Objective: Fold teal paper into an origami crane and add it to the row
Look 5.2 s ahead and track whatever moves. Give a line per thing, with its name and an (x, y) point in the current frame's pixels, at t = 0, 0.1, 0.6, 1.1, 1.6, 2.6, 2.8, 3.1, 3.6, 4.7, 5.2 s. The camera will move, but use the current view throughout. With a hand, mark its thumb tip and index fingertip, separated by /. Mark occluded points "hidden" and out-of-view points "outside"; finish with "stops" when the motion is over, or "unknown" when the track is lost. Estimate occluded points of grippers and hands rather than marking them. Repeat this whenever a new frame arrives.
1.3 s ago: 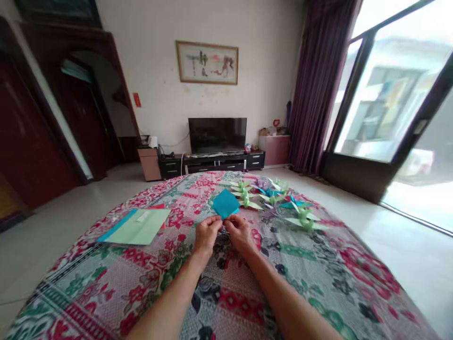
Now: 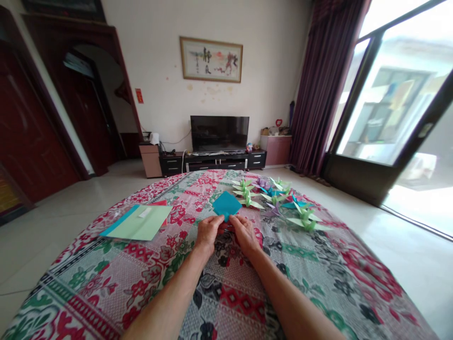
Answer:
folded teal origami paper: (226, 205) (226, 205) (228, 205) (227, 207) (228, 214) (227, 224) (228, 226) (229, 228) (225, 227) (226, 226) (221, 225)
left hand: (225, 216)/(224, 222) (224, 216)/(224, 222) (225, 216)/(223, 215) (225, 219)/(224, 222) (224, 221)/(223, 225) (225, 222)/(225, 210) (224, 221)/(225, 209) (223, 223)/(228, 220) (220, 224)/(223, 226) (220, 229)/(225, 226) (205, 220)/(212, 217)
right hand: (231, 216)/(229, 226) (229, 216)/(228, 225) (227, 217)/(226, 214) (230, 219)/(226, 216) (234, 216)/(229, 215) (231, 217)/(228, 215) (232, 215)/(228, 218) (231, 217)/(233, 212) (227, 226)/(225, 227) (225, 234)/(222, 232) (225, 234)/(222, 231)

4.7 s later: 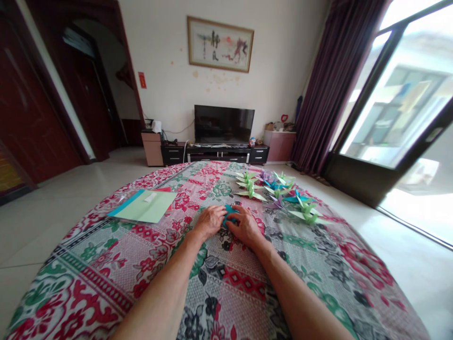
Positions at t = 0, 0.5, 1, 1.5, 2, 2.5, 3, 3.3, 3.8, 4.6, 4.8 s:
left hand: (224, 217)/(229, 215) (209, 207)/(216, 205) (218, 213)/(217, 208) (224, 216)/(229, 219) (229, 223)/(229, 215) (229, 223)/(230, 214) (219, 219)/(224, 205) (221, 218)/(223, 204) (217, 216)/(221, 203) (223, 217)/(225, 212) (223, 217)/(224, 211)
right hand: (228, 222)/(226, 220) (228, 222)/(226, 219) (227, 222)/(225, 218) (229, 223)/(230, 215) (237, 216)/(235, 216) (237, 217)/(229, 214) (229, 221)/(227, 220) (226, 221)/(225, 218) (227, 222)/(224, 218) (227, 222)/(225, 215) (230, 222)/(226, 212)

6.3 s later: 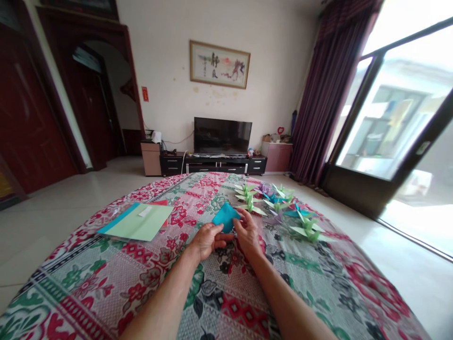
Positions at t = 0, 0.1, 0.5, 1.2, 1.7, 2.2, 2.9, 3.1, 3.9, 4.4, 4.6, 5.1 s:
folded teal origami paper: (226, 217) (227, 217) (223, 216) (226, 217) (226, 219) (221, 218) (224, 225) (224, 227) (224, 227) (226, 228) (225, 226) (221, 222)
left hand: (226, 225)/(223, 227) (226, 225)/(223, 228) (224, 224)/(223, 224) (227, 226)/(228, 226) (224, 219)/(228, 223) (219, 218)/(220, 218) (224, 229)/(225, 223) (226, 231)/(228, 224) (228, 221)/(226, 222) (227, 221)/(226, 220) (226, 219)/(224, 220) (222, 215)/(221, 217)
right hand: (234, 219)/(236, 210) (234, 220)/(235, 210) (234, 221)/(230, 210) (234, 222)/(232, 209) (236, 227)/(232, 223) (230, 231)/(225, 230) (229, 223)/(229, 219) (229, 222)/(228, 222) (230, 220)/(229, 221) (232, 217)/(232, 215) (231, 220)/(233, 216) (231, 226)/(229, 220)

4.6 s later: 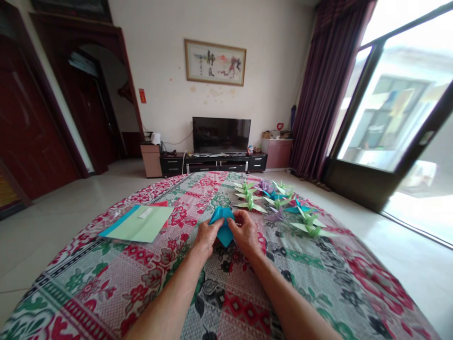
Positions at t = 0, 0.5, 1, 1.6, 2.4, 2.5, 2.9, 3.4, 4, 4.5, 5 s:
folded teal origami paper: (224, 225) (220, 221) (221, 222) (223, 225) (224, 223) (224, 222) (222, 221) (221, 220) (221, 219) (223, 226) (227, 234)
left hand: (225, 218)/(224, 219) (221, 214)/(220, 216) (224, 225)/(223, 219) (224, 220)/(224, 223) (225, 218)/(226, 226) (224, 217)/(226, 224) (219, 215)/(223, 221) (217, 211)/(223, 220) (220, 210)/(223, 217) (223, 215)/(225, 223) (230, 222)/(227, 233)
right hand: (230, 219)/(232, 215) (231, 224)/(229, 218) (234, 223)/(229, 221) (232, 223)/(230, 221) (235, 223)/(231, 221) (234, 223)/(230, 220) (232, 225)/(225, 216) (228, 222)/(221, 213) (228, 224)/(220, 216) (233, 218)/(228, 214) (231, 215)/(228, 217)

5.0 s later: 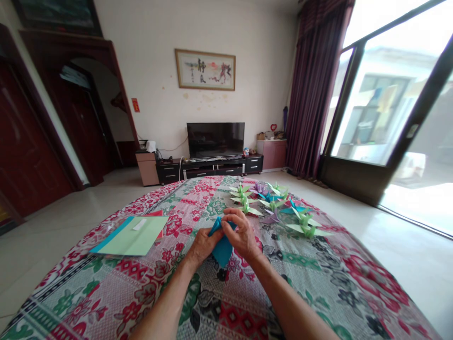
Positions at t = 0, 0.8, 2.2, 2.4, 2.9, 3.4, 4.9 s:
folded teal origami paper: (222, 242) (221, 252) (217, 267) (218, 266) (218, 264) (218, 262) (202, 226)
left hand: (225, 229)/(222, 240) (227, 241)/(226, 250) (226, 259)/(223, 267) (225, 258)/(222, 265) (226, 255)/(226, 264) (226, 252)/(225, 262) (202, 218)/(208, 225)
right hand: (225, 222)/(222, 223) (228, 226)/(223, 226) (235, 244)/(227, 246) (235, 244)/(227, 244) (231, 240)/(225, 244) (228, 236)/(228, 243) (211, 230)/(209, 228)

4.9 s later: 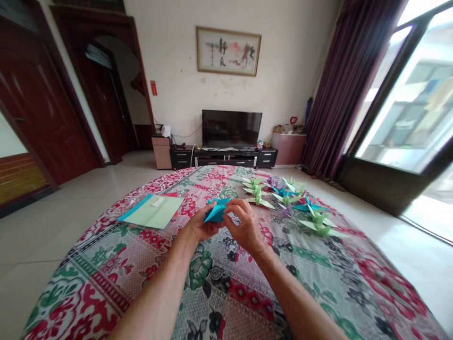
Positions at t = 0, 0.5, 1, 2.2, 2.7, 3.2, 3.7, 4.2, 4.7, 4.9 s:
left hand: (216, 203)/(222, 210) (222, 205)/(223, 215) (219, 203)/(223, 213) (224, 209)/(223, 214) (224, 206)/(223, 215) (222, 204)/(228, 213) (219, 211)/(224, 214) (214, 206)/(220, 210) (218, 211)/(222, 209) (218, 213)/(222, 209)
right hand: (226, 215)/(224, 213) (224, 220)/(217, 217) (224, 225)/(218, 225) (226, 229)/(219, 229) (226, 229)/(220, 228) (230, 219)/(227, 215) (230, 222)/(231, 205) (230, 219)/(230, 213) (235, 215)/(234, 213) (234, 214)/(234, 212)

